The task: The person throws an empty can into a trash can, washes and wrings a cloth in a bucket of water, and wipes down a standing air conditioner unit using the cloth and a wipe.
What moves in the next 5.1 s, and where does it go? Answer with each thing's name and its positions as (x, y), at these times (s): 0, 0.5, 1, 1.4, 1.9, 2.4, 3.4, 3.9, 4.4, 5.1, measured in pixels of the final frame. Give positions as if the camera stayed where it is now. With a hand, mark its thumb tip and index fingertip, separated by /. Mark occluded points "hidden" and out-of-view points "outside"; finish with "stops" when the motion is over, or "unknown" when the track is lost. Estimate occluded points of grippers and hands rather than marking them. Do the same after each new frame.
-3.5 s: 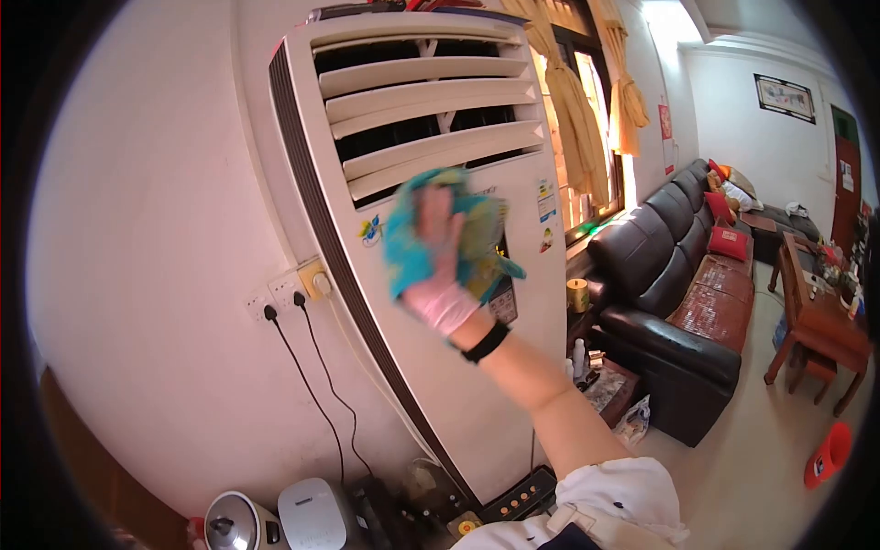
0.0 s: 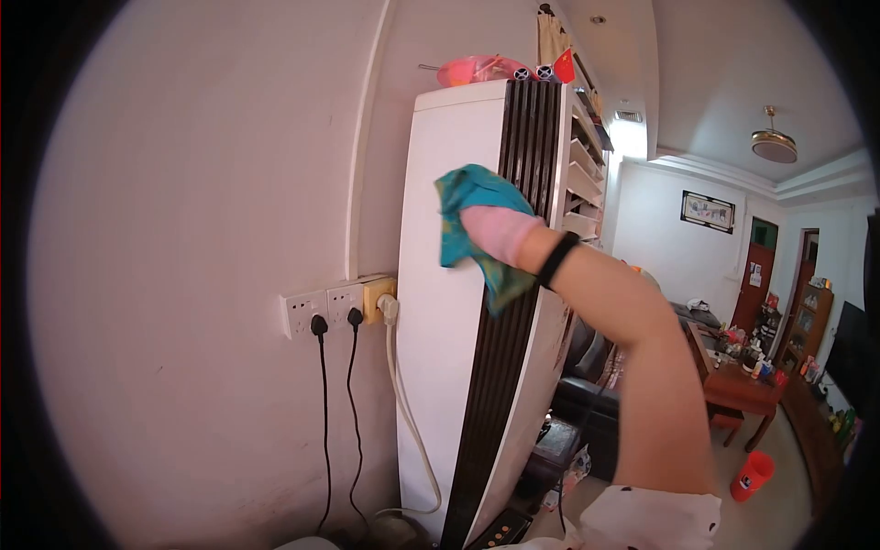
teal and green patterned cloth: hidden hidden (437, 361) (467, 302) (461, 433) (469, 486) (518, 177) (442, 465) (416, 464) (434, 459)

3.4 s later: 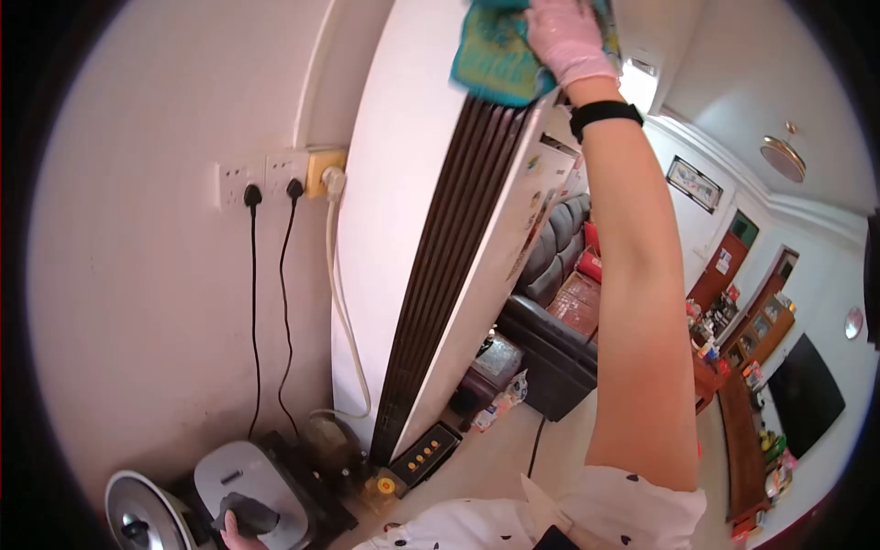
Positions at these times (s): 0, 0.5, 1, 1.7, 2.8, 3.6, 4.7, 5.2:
teal and green patterned cloth: (512, 52) (371, 367) (346, 363) (365, 359) (449, 470) (521, 487) (674, 406) (704, 377)
dark gray cloth: (247, 514) (262, 533) outside outside (292, 527) (499, 472) (683, 401) (696, 379)
left hand: (227, 512)/(231, 502) (241, 528)/(236, 518) outside outside (281, 522)/(273, 523) (512, 465)/(514, 452) (663, 351)/(662, 354) (698, 363)/(700, 357)
right hand: (528, 21)/outside (356, 355)/(351, 352) (338, 351)/(334, 344) (355, 371)/(345, 358) (438, 434)/(444, 437) (536, 451)/(510, 459) (695, 387)/(693, 389) (709, 368)/(709, 372)

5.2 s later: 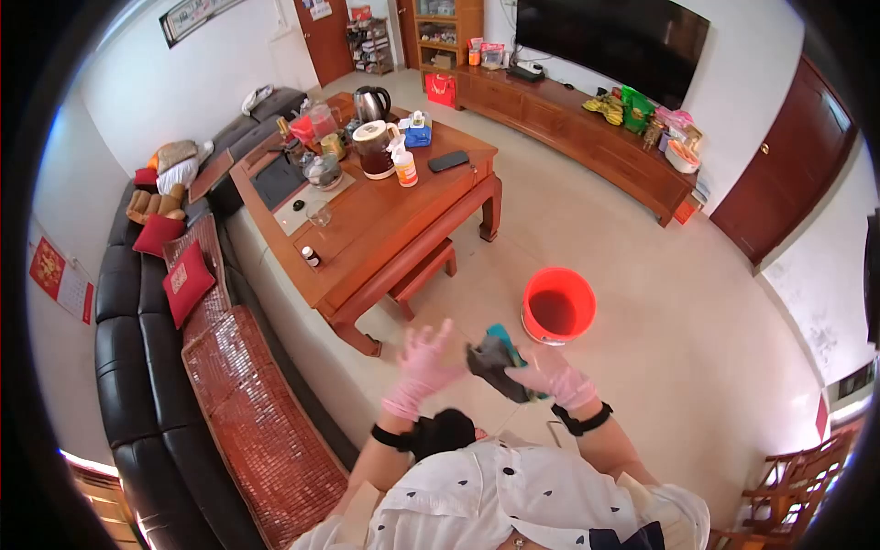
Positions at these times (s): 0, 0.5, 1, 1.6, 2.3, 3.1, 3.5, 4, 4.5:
teal and green patterned cloth: (506, 351) (485, 168) (443, 135) (450, 126) stops
dark gray cloth: (495, 370) (473, 159) (440, 140) (440, 135) (440, 135) (440, 135) (440, 135) (440, 135) hidden
white wet wipe: hidden hidden hidden hidden hidden hidden (418, 128) (418, 91) (418, 83)
left hand: (462, 367)/(444, 323) (368, 201)/(361, 209) (368, 202)/(361, 214) (429, 190)/(427, 209) (472, 188)/(473, 206) (436, 104)/(423, 107) (432, 135)/(405, 137) (406, 94)/(407, 100) (402, 83)/(404, 87)
right hand: (511, 370)/(514, 356) (488, 148)/(477, 131) (433, 128)/(428, 125) (409, 127)/(401, 125) (412, 126)/(405, 111) (412, 120)/(409, 120) (416, 126)/(416, 129) (416, 84)/(417, 85) (436, 115)/(434, 115)

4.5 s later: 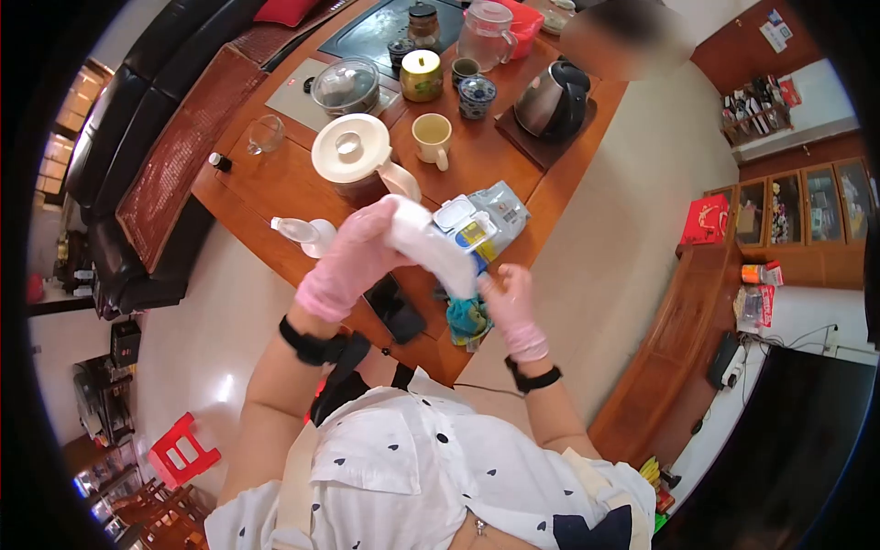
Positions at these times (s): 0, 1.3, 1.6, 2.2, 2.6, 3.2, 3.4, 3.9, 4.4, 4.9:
teal and green patterned cloth: (467, 319) (266, 284) (225, 278) (95, 351) (82, 371) (74, 405) (75, 406) (68, 406) (60, 397) (63, 388)
dark gray cloth: hidden (258, 256) (209, 254) hidden hidden hidden hidden hidden hidden hidden
white wet wipe: (432, 246) (170, 368) (138, 373) (92, 368) (88, 403) (83, 419) (83, 416) (79, 415) (60, 392) hidden
left hand: (387, 200)/(420, 202) (149, 388)/(149, 370) (127, 391)/(126, 374) (88, 376)/(90, 361) (85, 406)/(87, 400) (81, 422)/(82, 416) (81, 417)/(82, 413) (77, 418)/(77, 411) (60, 395)/(60, 396) unknown
right hand: (483, 274)/(500, 264) (280, 259)/(265, 266) (246, 241)/(226, 248) (93, 344)/(98, 339) (75, 359)/(81, 369) (70, 403)/(78, 409) (71, 402)/(78, 408) (66, 404)/(70, 407) (58, 393)/(61, 391) (62, 382)/(63, 378)

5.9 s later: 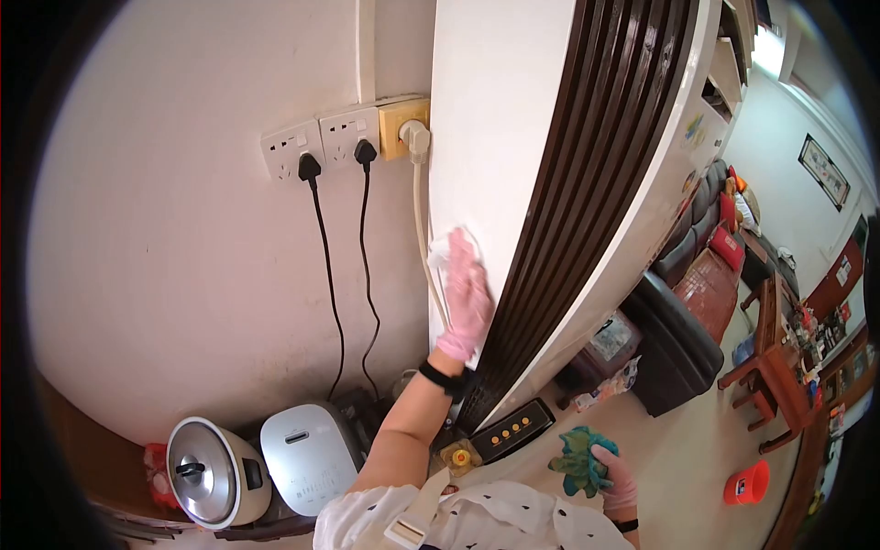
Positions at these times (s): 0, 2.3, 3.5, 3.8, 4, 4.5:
teal and green patterned cloth: (582, 461) (605, 431) (645, 410) (630, 427) (619, 409) (601, 436)
white wet wipe: (450, 256) (468, 58) hidden outside (492, 194) (452, 338)
left hand: (478, 256)/(462, 226) (532, 54)/(525, 3) unknown
right hand: (597, 444)/(583, 435) (621, 423)/(608, 410) (664, 398)/(648, 386) (650, 409)/(632, 397) (654, 387)/(628, 374) (637, 415)/(618, 399)

